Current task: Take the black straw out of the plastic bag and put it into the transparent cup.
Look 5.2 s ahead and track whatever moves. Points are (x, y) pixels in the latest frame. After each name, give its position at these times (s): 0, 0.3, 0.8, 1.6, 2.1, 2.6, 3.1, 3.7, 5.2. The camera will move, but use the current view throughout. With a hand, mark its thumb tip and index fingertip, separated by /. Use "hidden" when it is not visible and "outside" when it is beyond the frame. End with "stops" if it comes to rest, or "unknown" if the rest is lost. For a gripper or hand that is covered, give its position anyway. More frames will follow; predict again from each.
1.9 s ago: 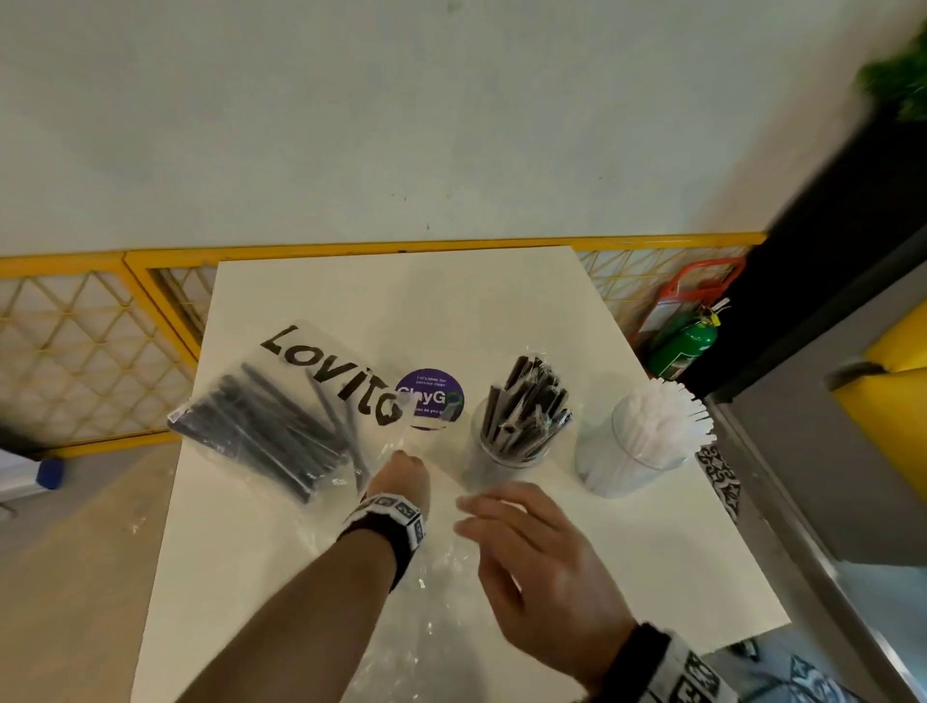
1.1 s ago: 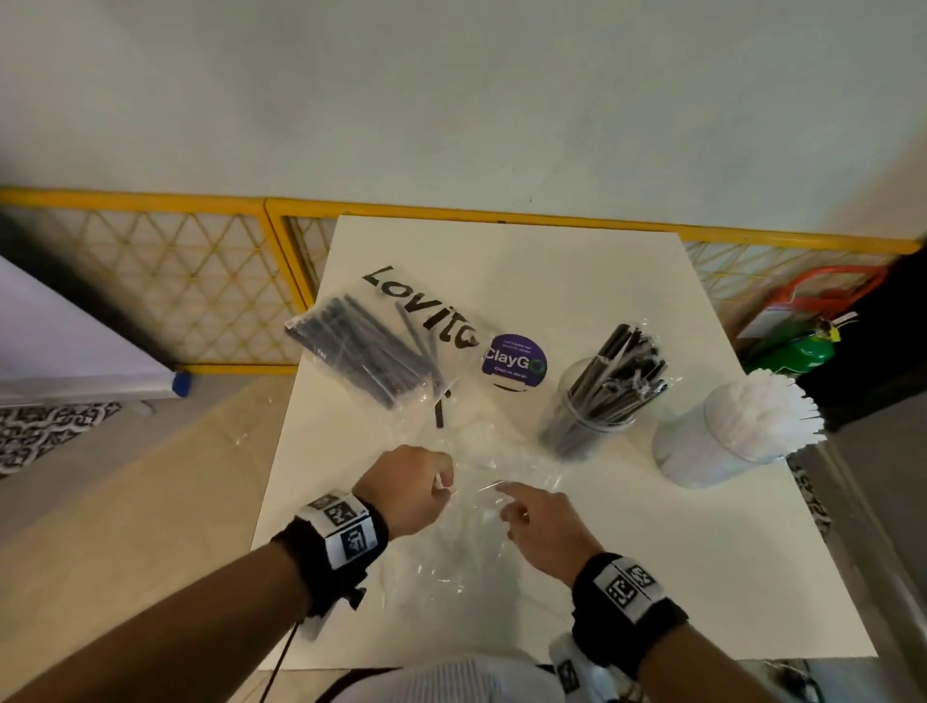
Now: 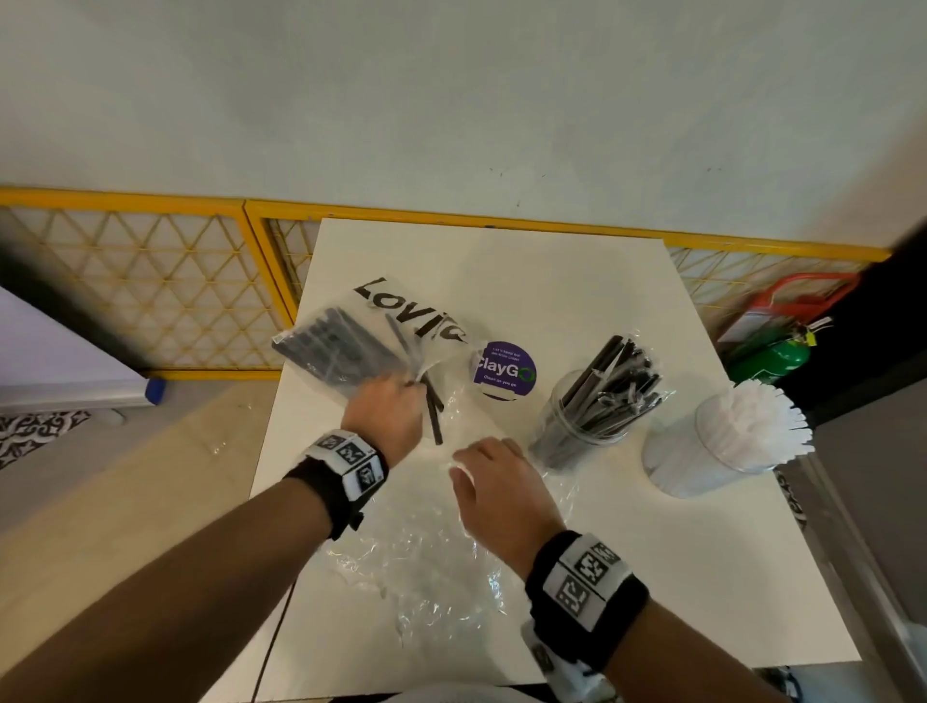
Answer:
clear plastic bag printed Lovito: (380, 341) (386, 343) (373, 372) (348, 347) (374, 340) stops
bunch of wrapped black straws: hidden hidden hidden (493, 425) (524, 383) (566, 277) (593, 230) (614, 358) hidden
transparent cup of black straws: (584, 417) (584, 417) (584, 417) (584, 417) (584, 417) (584, 417) (584, 417) (591, 431) (561, 429)
left hand: (412, 403)/(417, 401) (389, 404)/(407, 380) (413, 438)/(443, 411) (401, 364)/(414, 337) (577, 364)/(551, 351) (593, 306)/(609, 279) (621, 265)/(637, 229) (639, 387)/(629, 358) (541, 420)/(581, 376)
right hand: (452, 474)/(453, 466) (427, 388)/(432, 391) (413, 475)/(425, 460) (487, 465)/(505, 467) (500, 445)/(515, 441) (613, 468)/(624, 467) (594, 463)/(646, 414) (579, 444)/(634, 403) (565, 361)/(565, 317)

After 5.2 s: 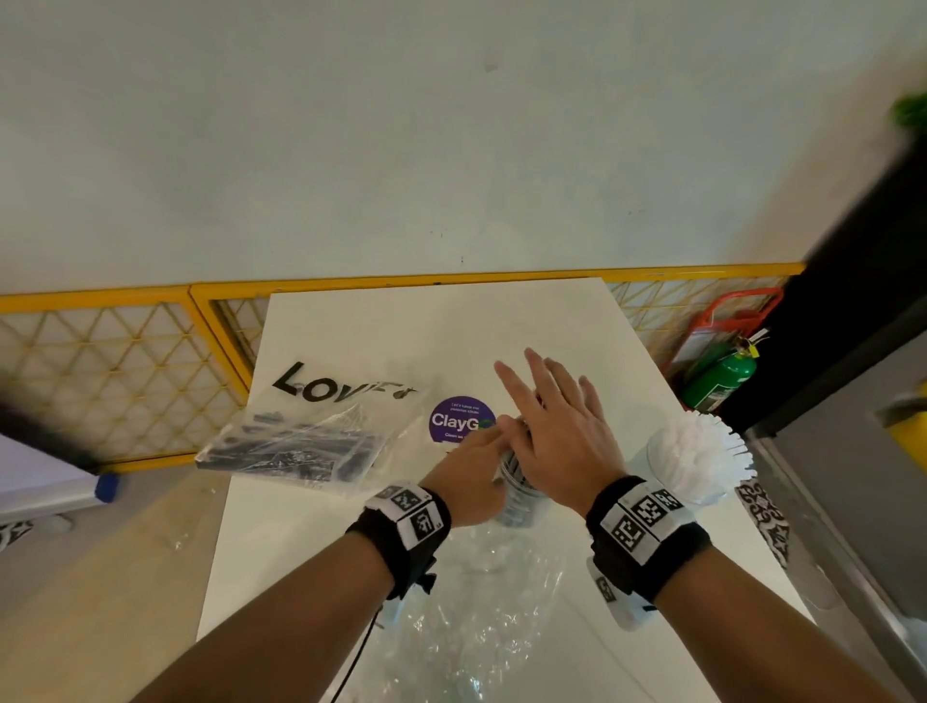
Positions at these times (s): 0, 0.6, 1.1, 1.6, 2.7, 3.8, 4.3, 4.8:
clear plastic bag printed Lovito: (316, 428) (298, 431) (407, 464) (399, 449) (388, 422) stops
bunch of wrapped black straws: hidden hidden hidden (412, 529) (474, 418) (482, 315) (458, 362) (490, 383)
transparent cup of black straws: (519, 486) (535, 461) (535, 461) (535, 461) (535, 461) (535, 461) (532, 468) (532, 472)
left hand: (497, 479)/(531, 429) (382, 400)/(393, 376) (395, 445)/(405, 439) (375, 448)/(388, 443) (510, 431)/(500, 406) (517, 299)/(503, 303) (495, 346)/(475, 333) (519, 365)/(510, 352)
right hand: (510, 419)/(506, 375) (420, 466)/(413, 468) (390, 490)/(407, 469) (375, 516)/(377, 517) (468, 499)/(482, 507) (493, 465)/(578, 378) (551, 441)/(613, 402) (537, 449)/(581, 414)

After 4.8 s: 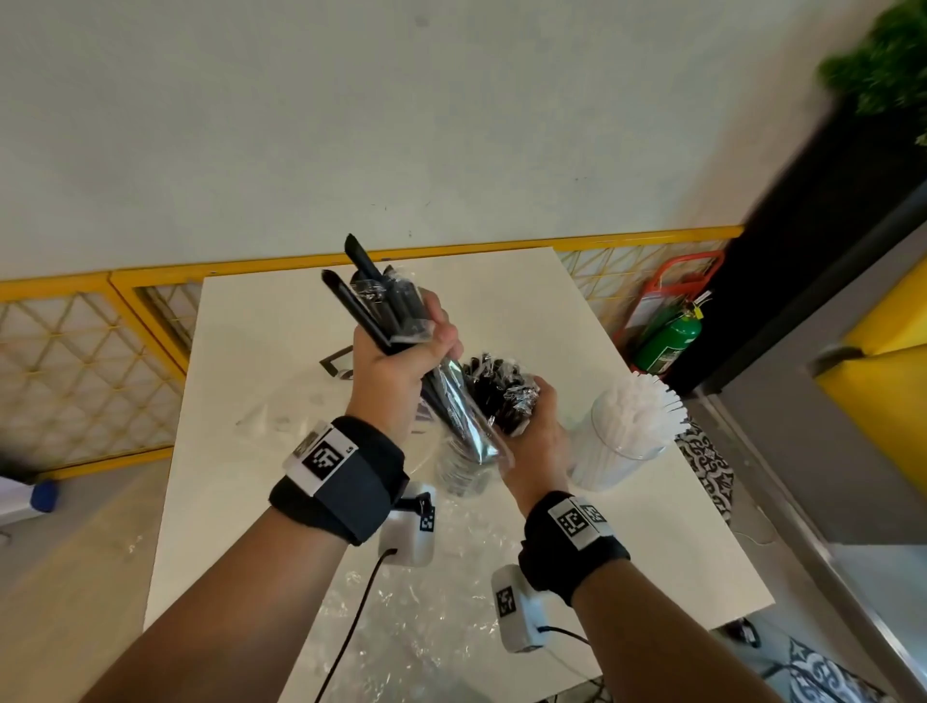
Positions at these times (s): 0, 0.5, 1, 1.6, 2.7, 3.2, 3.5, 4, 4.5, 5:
bunch of wrapped black straws: (420, 355) (441, 351) (432, 346) (445, 350) (490, 357) (482, 355) (483, 392) hidden hidden hidden
single black straw: hidden hidden hidden hidden (465, 341) (467, 351) (460, 359) (400, 346) (539, 336) hidden
transparent cup of black straws: (478, 442) (479, 438) (488, 431) (488, 431) (499, 430) (473, 416) stops
left hand: (449, 335)/(438, 322) (468, 327)/(459, 314) (471, 341)/(463, 332) (491, 356)/(474, 342) (528, 364)/(516, 359) (512, 354)/(504, 350) (494, 363)/(502, 343) (429, 325)/(445, 324) (524, 397)/(515, 379) (445, 384)/(499, 337)
right hand: (481, 420)/(524, 382) (484, 445)/(508, 395) (490, 485)/(545, 365) (595, 365)/(580, 409) (489, 452)/(475, 456) (507, 343)/(545, 302) (474, 304)/(467, 291) (487, 358)/(483, 337) (539, 305)/(554, 348) (477, 415)/(486, 416)

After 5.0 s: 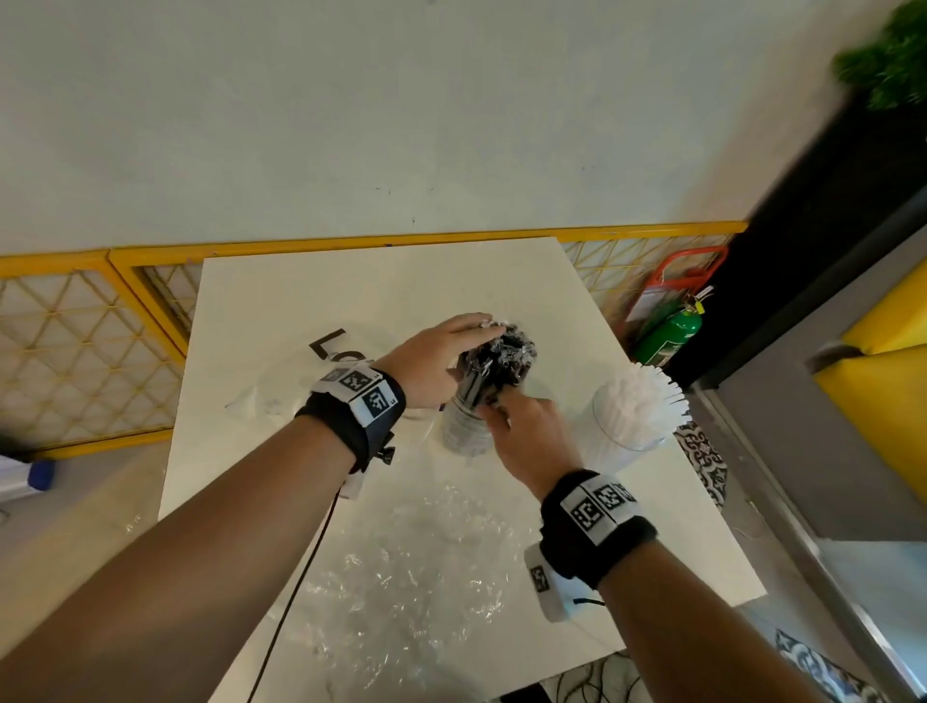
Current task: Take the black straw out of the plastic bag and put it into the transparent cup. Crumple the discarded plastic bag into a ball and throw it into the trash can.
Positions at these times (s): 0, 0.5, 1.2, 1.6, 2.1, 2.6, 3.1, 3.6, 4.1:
clear plastic bag printed Lovito: (297, 380) (297, 380) (297, 380) (297, 380) (297, 380) (297, 380) (311, 442) (357, 505) (381, 469)
plain clear plastic bag: (406, 580) (406, 580) (417, 587) (390, 535) (394, 529) (246, 487) (179, 474) (326, 457) (386, 471)
left hand: (448, 371)/(503, 326) (408, 378)/(439, 328) (368, 676)/(427, 551) (389, 554)/(385, 539) (418, 504)/(422, 464) (322, 502)/(308, 469) (228, 493)/(200, 424) (344, 502)/(353, 470) (400, 510)/(399, 449)
right hand: (480, 402)/(489, 404) (492, 436)/(505, 378) (425, 564)/(432, 543) (396, 554)/(411, 533) (394, 512)/(411, 487) (239, 440)/(267, 464) (352, 497)/(350, 431) (390, 505)/(383, 456) (356, 458)/(354, 454)

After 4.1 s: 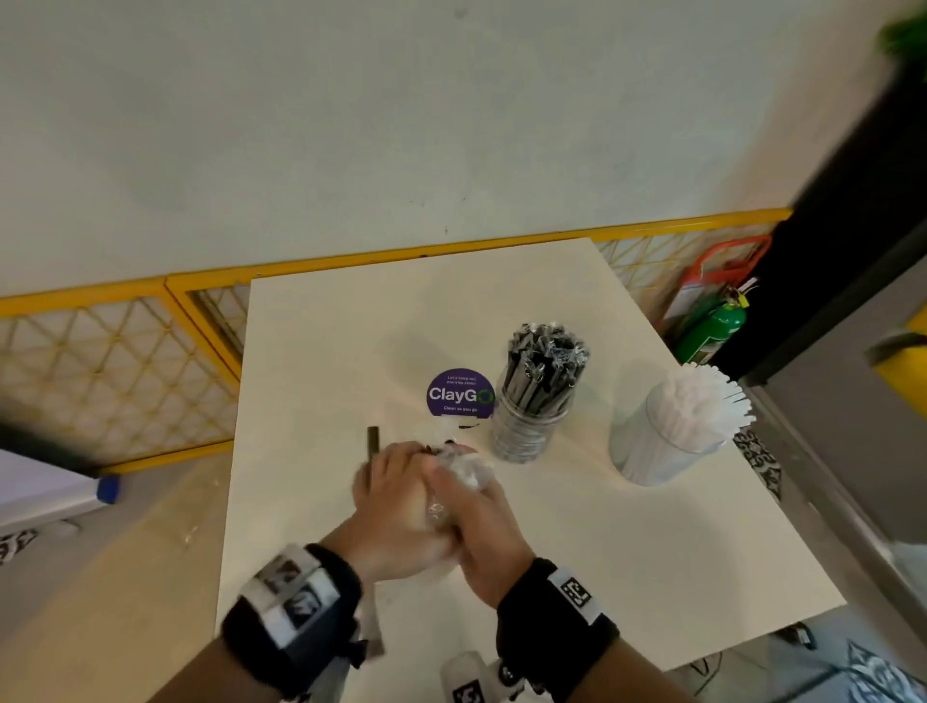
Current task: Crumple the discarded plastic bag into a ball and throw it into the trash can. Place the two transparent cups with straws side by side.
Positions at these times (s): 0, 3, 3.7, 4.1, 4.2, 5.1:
transparent cup of white straws: (675, 426) (675, 426) (675, 426) (675, 426) (675, 426) (650, 422)

